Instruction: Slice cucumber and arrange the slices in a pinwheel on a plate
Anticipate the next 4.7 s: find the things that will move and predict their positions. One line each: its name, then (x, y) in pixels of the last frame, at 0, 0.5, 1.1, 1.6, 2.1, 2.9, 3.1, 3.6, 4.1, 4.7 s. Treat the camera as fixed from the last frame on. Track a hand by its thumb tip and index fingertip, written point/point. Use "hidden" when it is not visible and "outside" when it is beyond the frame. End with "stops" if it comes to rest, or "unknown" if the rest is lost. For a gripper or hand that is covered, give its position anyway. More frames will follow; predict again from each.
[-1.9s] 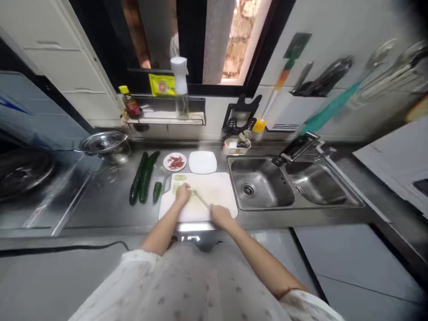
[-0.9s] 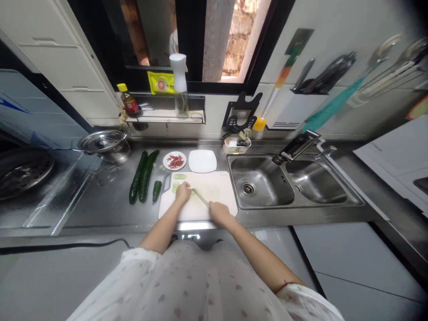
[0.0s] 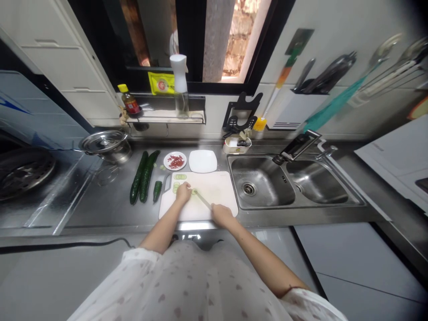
kitchen knife: (205, 202) (208, 206) (212, 195) (213, 190) stops
cucumber slice: (195, 192) (195, 192) (194, 191) (195, 191) (195, 191) (177, 191) stops
left hand: (189, 190)/(190, 187) (189, 190)/(190, 187) (192, 191)/(191, 188) (192, 191)/(192, 189) (192, 190)/(193, 190) (175, 190)/(175, 189) (173, 191)/(173, 189) (174, 191)/(174, 188) (181, 180)/(182, 175) (183, 176)/(184, 175)
right hand: (214, 210)/(212, 210) (218, 215)/(216, 215) (219, 204)/(219, 204) (219, 200)/(218, 199) stops

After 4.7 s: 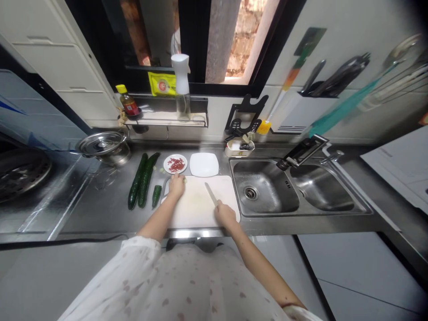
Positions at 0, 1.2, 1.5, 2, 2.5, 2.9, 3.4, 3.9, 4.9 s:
kitchen knife: (213, 196) (211, 197) (211, 197) (208, 209) (206, 209) (206, 208) (207, 209) (204, 205) (204, 206)
cucumber slice: (184, 180) (196, 197) stops
left hand: (183, 181)/(184, 179) (191, 196)/(191, 193) stops
right hand: (219, 208)/(217, 206) (218, 209)/(217, 206) (218, 207)/(218, 206) (215, 215)/(216, 218) (213, 216)/(214, 218) (214, 217)/(214, 218) (215, 217)/(215, 218) (213, 214)/(212, 214) (213, 215)/(212, 214)

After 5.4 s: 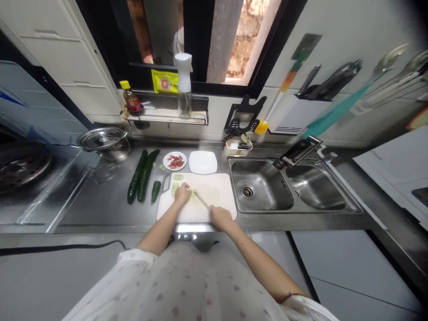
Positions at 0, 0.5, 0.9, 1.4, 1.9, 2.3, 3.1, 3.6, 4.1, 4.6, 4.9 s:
kitchen knife: (204, 203) (203, 201) (205, 205) (203, 202) (205, 204) (208, 206) (216, 194) stops
cucumber slice: (195, 193) (195, 193) (195, 193) (195, 193) (195, 193) (194, 192) (195, 192) (190, 193) (175, 195) (175, 195) hidden
left hand: (189, 191)/(188, 188) (189, 191)/(188, 188) (188, 191)/(188, 188) (189, 191)/(188, 188) (189, 191)/(189, 188) (192, 193)/(191, 189) (191, 191)/(192, 191) (188, 193)/(189, 193) (172, 194)/(173, 192) (173, 193)/(173, 189) (176, 184)/(177, 180)
right hand: (212, 211)/(211, 212) (212, 210)/(210, 210) (214, 214)/(213, 214) (211, 211)/(210, 210) (214, 213)/(213, 214) (216, 216)/(215, 217) (221, 202)/(222, 205) stops

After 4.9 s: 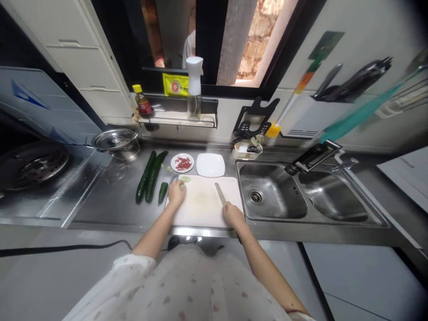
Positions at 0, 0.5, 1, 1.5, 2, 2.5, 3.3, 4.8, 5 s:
kitchen knife: (221, 196) (221, 196) (221, 196) (221, 196) (220, 199) (212, 208) stops
cucumber slice: hidden (188, 179) (191, 181) (202, 195) stops
left hand: (183, 186)/(184, 182) (186, 180)/(187, 179) (189, 180)/(190, 179) (198, 194)/(199, 191) (195, 194)/(196, 189) stops
right hand: (226, 206)/(226, 207) (226, 206)/(226, 208) (226, 206)/(226, 208) (226, 208)/(225, 208) (225, 208)/(226, 208) (220, 217)/(220, 217) stops

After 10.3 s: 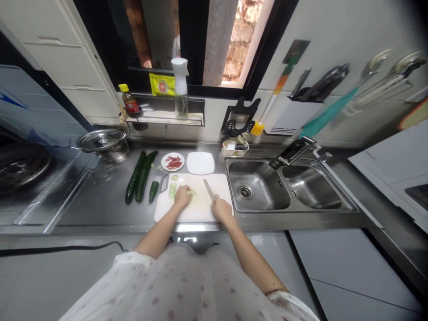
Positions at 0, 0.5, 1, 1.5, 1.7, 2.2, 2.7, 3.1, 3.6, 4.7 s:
kitchen knife: (210, 192) (210, 192) (210, 191) (209, 191) (209, 191) (210, 191) (209, 190) (210, 191) (209, 192) (203, 202)
cucumber slice: (193, 193) (193, 193) (178, 198) (170, 201) (170, 200) (171, 200) (172, 199) (172, 199) hidden hidden
cucumber slice: hidden hidden hidden (175, 177) (175, 177) (175, 177) (175, 177) (177, 178) (190, 193) (190, 193)
left hand: (190, 193)/(189, 190) (190, 192)/(189, 191) (177, 196)/(178, 195) (168, 198)/(169, 196) (168, 198)/(170, 197) (171, 187)/(171, 184) (174, 180)/(174, 177) (176, 177)/(176, 176) (190, 191)/(192, 192) (185, 191)/(187, 191)
right hand: (216, 202)/(216, 200) (215, 202)/(214, 200) (215, 203)/(214, 200) (215, 202)/(214, 200) (215, 202)/(214, 200) (215, 202)/(214, 200) (215, 202)/(214, 200) (216, 202)/(214, 200) (215, 203)/(213, 200) (212, 211)/(211, 210)

